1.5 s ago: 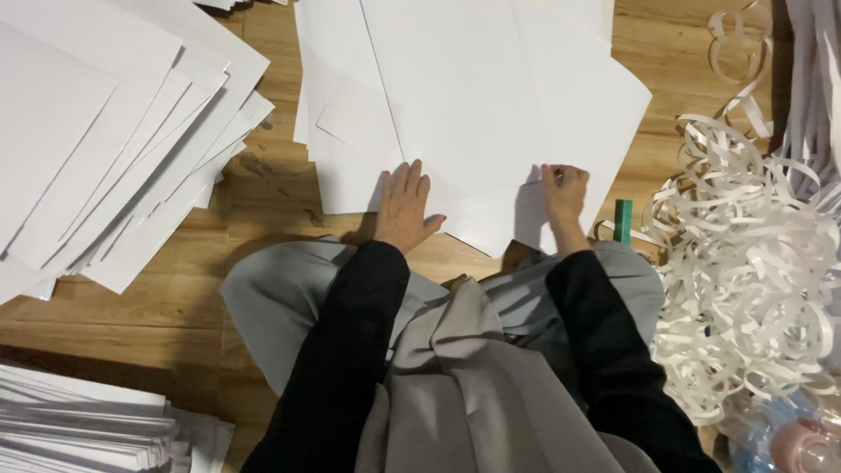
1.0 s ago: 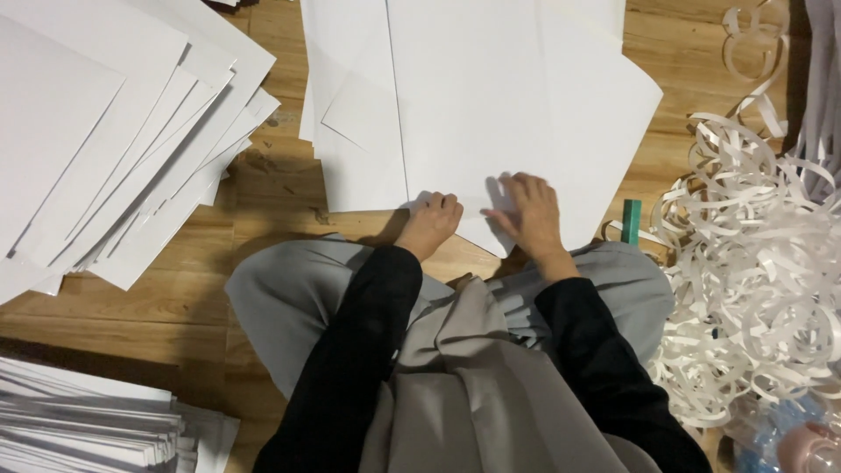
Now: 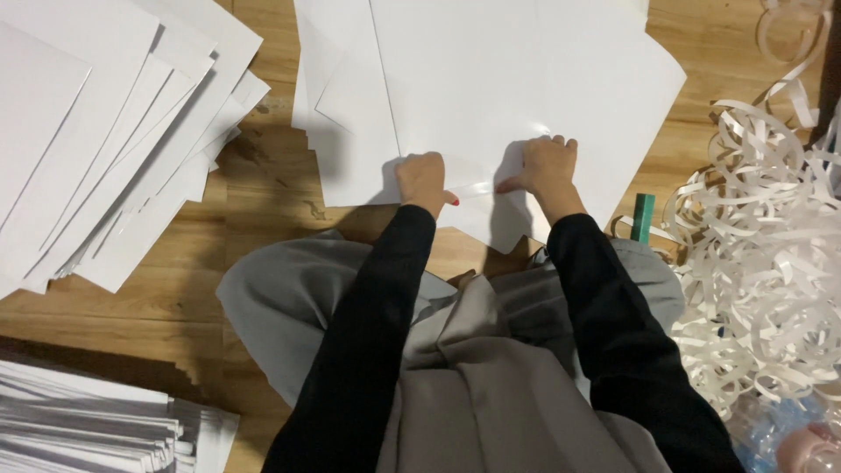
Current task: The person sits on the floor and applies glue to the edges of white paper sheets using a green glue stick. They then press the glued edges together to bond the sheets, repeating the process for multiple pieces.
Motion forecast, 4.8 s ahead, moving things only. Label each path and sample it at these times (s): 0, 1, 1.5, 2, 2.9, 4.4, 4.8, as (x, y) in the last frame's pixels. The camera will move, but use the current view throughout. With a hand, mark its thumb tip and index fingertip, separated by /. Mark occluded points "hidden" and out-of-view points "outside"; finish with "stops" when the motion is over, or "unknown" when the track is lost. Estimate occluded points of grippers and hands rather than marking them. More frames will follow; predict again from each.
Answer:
white paper sheet with colorful printed side: (467, 85) (481, 66) (478, 80) (474, 82) (473, 91) (536, 159) (514, 156)
green glue stick: (643, 218) (643, 218) (595, 177) (573, 167) (452, 234) hidden (660, 229)
left hand: (452, 201)/(434, 183) (468, 231)/(473, 190) (438, 205)/(423, 158) (432, 200)/(424, 153) (421, 181)/(418, 158) (454, 286)/(476, 191) (425, 248)/(418, 228)
right hand: (499, 191)/(530, 163) (557, 177)/(579, 155) (594, 179)/(605, 167) (570, 171)/(580, 162) (446, 239)/(448, 216) (652, 197)/(667, 171) (492, 257)/(523, 155)

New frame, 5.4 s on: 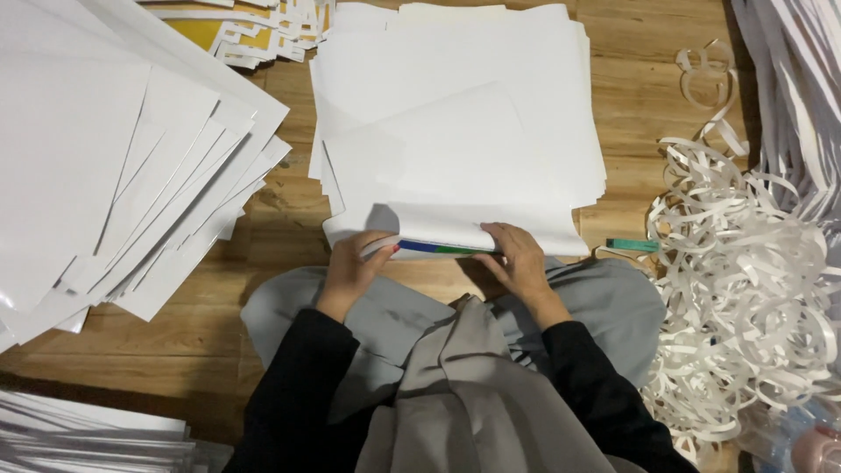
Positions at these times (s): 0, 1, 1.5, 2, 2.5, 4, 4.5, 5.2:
white paper sheet with colorful printed side: (440, 177) (469, 138) (460, 140) (467, 137) (460, 135) (456, 129) (472, 120) (510, 113)
green glue stick: (632, 244) (632, 244) (632, 244) (632, 244) (587, 204) (425, 242) (632, 207) (624, 214)
short curled white paper strip: hidden hidden hidden (603, 251) (569, 206) (408, 258) (614, 212) (606, 189)
left hand: (397, 246)/(398, 236) (471, 242)/(452, 198) (467, 234)/(453, 195) (455, 229)/(449, 197) (418, 209)/(426, 184) (401, 206)/(413, 180) (462, 228)/(467, 187) (382, 138)/(393, 132)
right hand: (474, 256)/(483, 227) (455, 238)/(458, 197) (547, 184)/(563, 155) (509, 220)/(523, 184) (587, 215)/(591, 198) (423, 262)/(418, 223) (632, 217)/(640, 207) (617, 191)/(601, 152)

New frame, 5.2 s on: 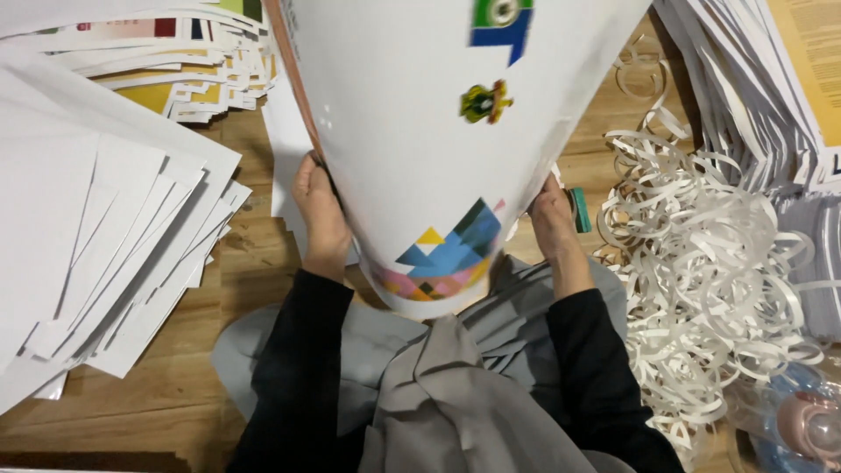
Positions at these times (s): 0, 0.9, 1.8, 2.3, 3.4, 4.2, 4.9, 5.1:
white paper sheet with colorful printed side: (440, 131) (410, 152) (419, 135) (424, 142) (419, 144) (401, 138) (395, 141) (392, 140)
green glue stick: (580, 210) (580, 210) (580, 210) (580, 210) (580, 210) (589, 198) (527, 179) (534, 168)
short curled white paper strip: (557, 175) (557, 175) (557, 175) (557, 175) (557, 175) (572, 197) (510, 173) (511, 165)
left hand: (325, 170)/(334, 164) (356, 266)/(326, 202) (370, 212)/(355, 178) (435, 239)/(430, 200) (394, 235)/(374, 206) (366, 235)/(365, 205) (356, 237)/(362, 204) (355, 235)/(362, 203)
right hand: (550, 189)/(536, 155) (493, 228)/(485, 226) (432, 224)/(440, 184) (431, 224)/(436, 183) (480, 211)/(495, 181) (588, 213)/(603, 205) (533, 196)/(533, 180) (533, 183)/(542, 161)

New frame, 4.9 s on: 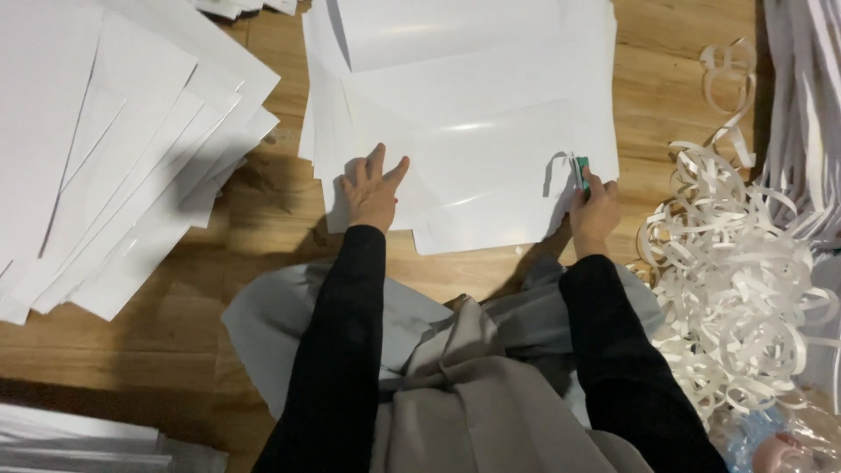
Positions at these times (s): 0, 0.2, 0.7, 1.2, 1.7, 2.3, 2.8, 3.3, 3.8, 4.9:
white paper sheet with colorful printed side: (460, 99) (456, 97) (475, 96) (486, 138) (463, 131) (498, 122) (477, 120) (490, 133) (463, 142) (471, 136)
green glue stick: (582, 173) (592, 163) (463, 217) (648, 228) stops
short curled white paper strip: (572, 164) (574, 156) (451, 236) (626, 224) stops
left hand: (391, 199)/(404, 163) (389, 197)/(404, 162) (404, 185)/(363, 144) (524, 308)/(533, 266) (336, 165)/(297, 168) (451, 219)/(444, 195) (414, 186)/(395, 175) (388, 193)/(389, 173) (396, 198)/(392, 185) (395, 190)/(397, 185)
right hand: (583, 192)/(587, 176) (587, 179)/(605, 158) (484, 235)/(477, 211) (574, 194)/(562, 188) (537, 211)/(540, 197) (503, 165)/(486, 150) (459, 203)/(459, 180) (371, 198)/(371, 198) (354, 207)/(359, 200) (369, 178)/(371, 175)

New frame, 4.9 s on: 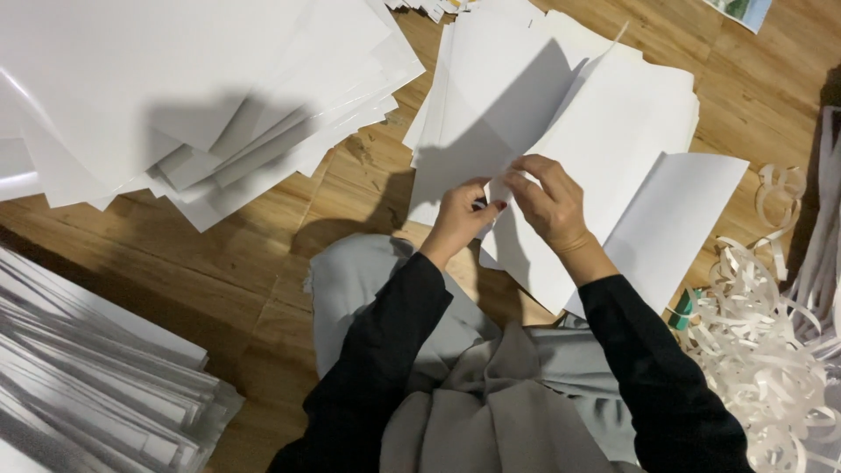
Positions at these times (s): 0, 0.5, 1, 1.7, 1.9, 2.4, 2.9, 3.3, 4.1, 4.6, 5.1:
white paper sheet with colorful printed side: (605, 171) (595, 169) (592, 166) (563, 187) (559, 182) (547, 167) (570, 158) (555, 159) (545, 154) (544, 151) (551, 151)
left hand: (503, 199)/(504, 195) (478, 201)/(490, 194) (480, 200)/(490, 195) (438, 168)/(438, 183) (431, 170)/(429, 163) (439, 180)/(436, 173) (532, 233)/(534, 202) (519, 136)/(514, 135) (528, 170)/(538, 131) (547, 178)/(552, 133) (550, 203)/(561, 141)
right hand: (504, 180)/(505, 178) (486, 189)/(488, 186) (480, 189)/(486, 188) (819, 270)/(839, 296) (788, 325)/(784, 321) (640, 241)/(640, 222) (587, 191)/(606, 171) (574, 188)/(594, 171) (561, 165)/(572, 136) (563, 166)/(574, 136) (549, 195)/(549, 165)

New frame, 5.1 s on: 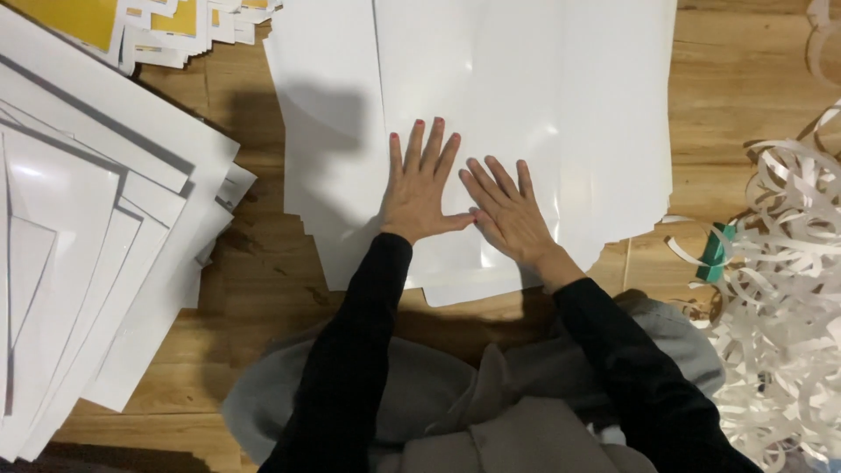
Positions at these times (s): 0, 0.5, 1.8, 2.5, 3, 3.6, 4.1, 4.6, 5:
white paper sheet with colorful printed side: (470, 131) (475, 124) (482, 126) (482, 126) (482, 126) (482, 126) (482, 126) (487, 127) (488, 117)
green glue stick: (716, 252) (716, 252) (729, 254) outside (471, 206) (475, 67) (565, 267) (609, 273) (641, 277)
short curled white paper strip: (683, 252) (683, 252) (722, 264) hidden hidden hidden hidden hidden hidden
left hand: (475, 217)/(461, 136) (465, 190)/(455, 131) (462, 252)/(451, 202) (459, 252)/(449, 205) (442, 230)/(437, 188) (443, 225)/(438, 182) (428, 232)/(395, 194) (426, 262)/(408, 228) (425, 252)/(422, 224)
right hand: (471, 209)/(459, 170) (459, 66)/(463, 17) (746, 269)/(740, 261) outside (490, 213)/(484, 200) (492, 87)/(486, 70) (573, 286)/(570, 267) (606, 269)/(608, 261) (572, 235)/(577, 226)

